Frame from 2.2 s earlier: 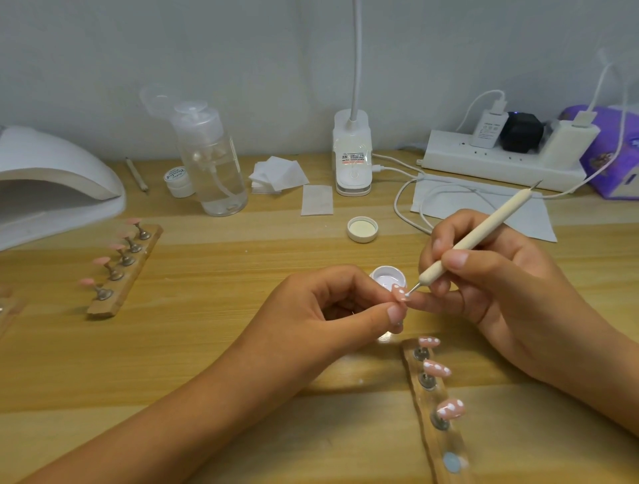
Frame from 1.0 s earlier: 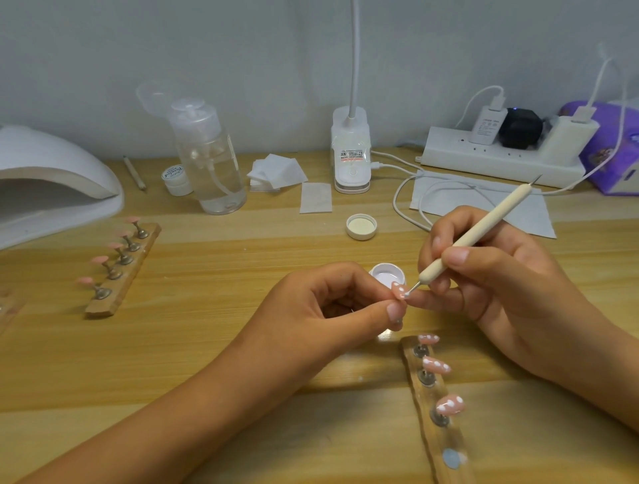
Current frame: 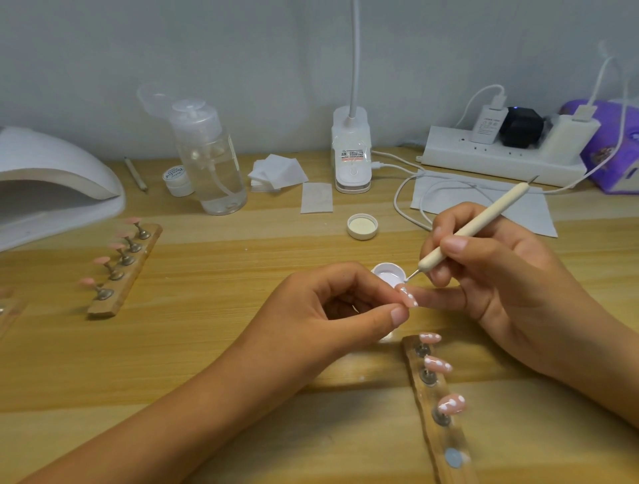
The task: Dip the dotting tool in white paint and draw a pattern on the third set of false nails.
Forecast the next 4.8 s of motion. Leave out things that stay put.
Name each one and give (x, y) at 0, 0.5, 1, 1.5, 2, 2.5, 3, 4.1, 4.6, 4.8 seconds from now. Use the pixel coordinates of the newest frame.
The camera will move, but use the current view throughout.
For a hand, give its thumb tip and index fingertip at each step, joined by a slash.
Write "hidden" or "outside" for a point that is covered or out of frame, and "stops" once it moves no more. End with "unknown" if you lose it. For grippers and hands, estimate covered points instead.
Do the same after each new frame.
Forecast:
cream dotting tool: (473, 227) (472, 230) (472, 229) (490, 211) (503, 200) (499, 202) hidden (459, 236) (509, 207) (505, 210)
slim pink polka-dot false nail on metal stand: (406, 295) (407, 296) (407, 296) (410, 300) (454, 385) (482, 460) (467, 452) stops
wide pink false nail on metal stand: hidden hidden hidden hidden outside outside hidden (320, 214) (386, 272) (402, 287)
left hand: (410, 321)/(416, 313) (410, 321)/(414, 313) (409, 319)/(417, 315) (411, 317)/(416, 314) (457, 396)/(455, 382) (464, 435)/(442, 434) unknown
right hand: (444, 249)/(444, 249) (443, 256)/(443, 253) (432, 261)/(444, 254) (449, 227)/(450, 227) (464, 202)/(471, 202) (462, 205)/(462, 205) unknown

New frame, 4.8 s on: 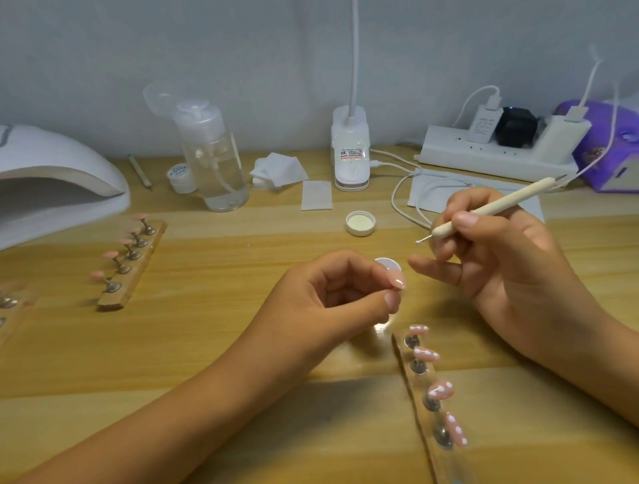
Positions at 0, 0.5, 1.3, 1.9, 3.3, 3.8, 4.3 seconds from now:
cream dotting tool: (493, 208) (488, 223) (481, 227) (476, 231) (476, 232) (481, 226) (462, 221)
wide pink false nail on metal stand: (395, 279) (399, 286) (399, 295) (400, 300) (401, 301) (401, 298) (353, 237)
left hand: (407, 309)/(405, 296) (405, 309)/(403, 294) (414, 310)/(399, 300) (410, 314)/(389, 307) (412, 316)/(398, 304) (411, 315)/(397, 306) (371, 258)/(362, 250)
right hand: (447, 222)/(454, 222) (446, 246)/(453, 248) (439, 251)/(446, 253) (435, 257)/(443, 257) (436, 258)/(442, 256) (442, 243)/(447, 243) (416, 240)/(399, 245)

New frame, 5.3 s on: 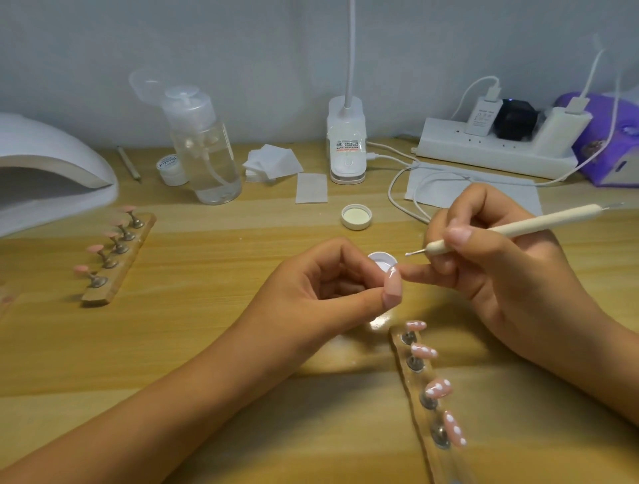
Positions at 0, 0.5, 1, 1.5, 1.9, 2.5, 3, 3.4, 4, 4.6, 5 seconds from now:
cream dotting tool: (513, 229) (505, 237) (502, 239) (503, 239) (502, 240) (500, 218) (450, 217) (440, 224) (499, 195) (480, 214) (477, 218)
wide pink false nail on metal stand: (392, 282) (395, 287) (396, 287) (396, 286) (396, 287) (395, 284) (345, 226) (355, 234) (381, 261) (396, 277) (396, 280)
left hand: (403, 301)/(384, 294) (404, 305)/(390, 296) (405, 304)/(391, 295) (405, 304)/(392, 297) (405, 305)/(392, 297) (405, 302)/(393, 293) (362, 244)/(357, 240) (375, 255)/(362, 245) (391, 284)/(387, 271) (400, 302)/(397, 290) (401, 303)/(397, 292)
right hand: (444, 240)/(458, 242) (438, 250)/(457, 254) (435, 252)/(452, 254) (435, 254)/(451, 254) (434, 253)/(450, 255) (432, 224)/(446, 221) (411, 236)/(389, 243) (395, 246)/(383, 251) (451, 214)/(453, 207) (443, 247)/(444, 245) (435, 252)/(436, 250)

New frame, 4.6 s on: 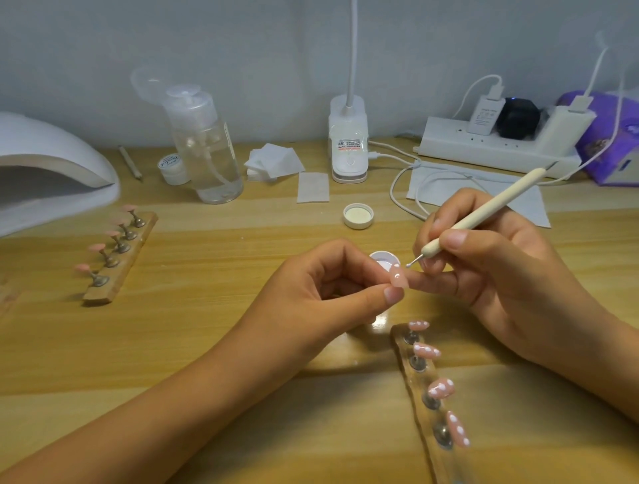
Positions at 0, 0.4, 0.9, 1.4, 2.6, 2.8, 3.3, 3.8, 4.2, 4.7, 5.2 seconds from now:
cream dotting tool: (483, 213) (480, 216) (505, 192) (455, 227) (502, 193) (492, 202) (481, 215) stops
wide pink false nail on metal stand: (398, 276) (399, 279) (392, 266) (362, 234) (379, 252) (392, 267) (398, 275) stops
left hand: (403, 301)/(399, 289) (403, 302)/(400, 291) (406, 293)/(394, 280) (372, 253)/(371, 250) (391, 276)/(384, 265) (397, 294)/(395, 280) (401, 298)/(398, 289) stops
right hand: (446, 246)/(447, 244) (438, 251)/(439, 249) (459, 204)/(459, 194) (403, 236)/(399, 254) (456, 204)/(457, 203) (450, 219)/(454, 221) (430, 255)/(445, 240) (436, 244)/(441, 242) stops

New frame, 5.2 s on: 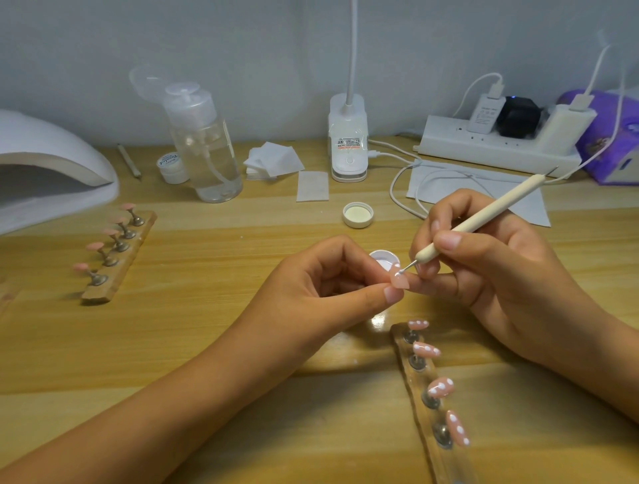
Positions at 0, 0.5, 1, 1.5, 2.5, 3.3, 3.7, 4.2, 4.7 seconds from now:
cream dotting tool: (480, 218) (481, 214) (479, 192) (453, 217) (495, 188) (507, 233) (504, 236) stops
wide pink false nail on metal stand: (398, 277) (399, 276) (382, 247) (368, 239) (371, 243) (391, 265) stops
left hand: (401, 300)/(396, 291) (402, 300)/(398, 288) (383, 268)/(387, 260) (376, 259)/(378, 249) (387, 267)/(377, 254) (395, 287)/(392, 279) stops
right hand: (440, 244)/(443, 239) (445, 236)/(446, 234) (442, 205)/(422, 205) (410, 236)/(396, 241) (450, 205)/(454, 199) (441, 243)/(464, 250) (442, 245)/(460, 250) (440, 247)/(456, 250) (439, 250)/(456, 250)

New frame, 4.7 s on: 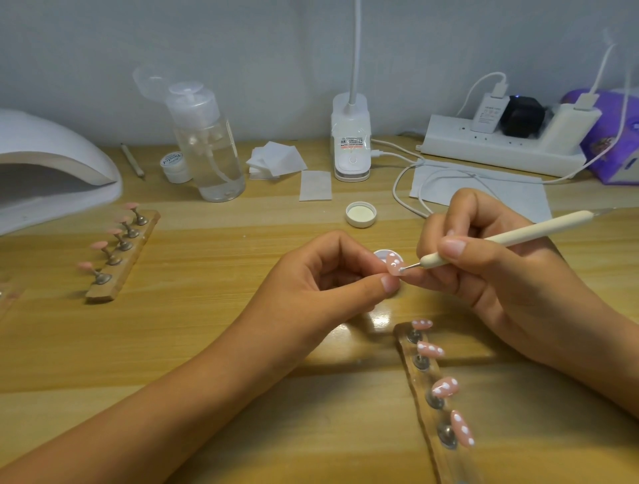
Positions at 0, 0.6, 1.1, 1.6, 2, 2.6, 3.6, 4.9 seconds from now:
right hand: (443, 249)/(461, 249) (446, 249)/(463, 251) (444, 250)/(460, 252) (443, 250)/(461, 252) (447, 251)/(462, 253) (448, 257)/(466, 258) (442, 249)/(457, 251) (453, 228)/(464, 239)

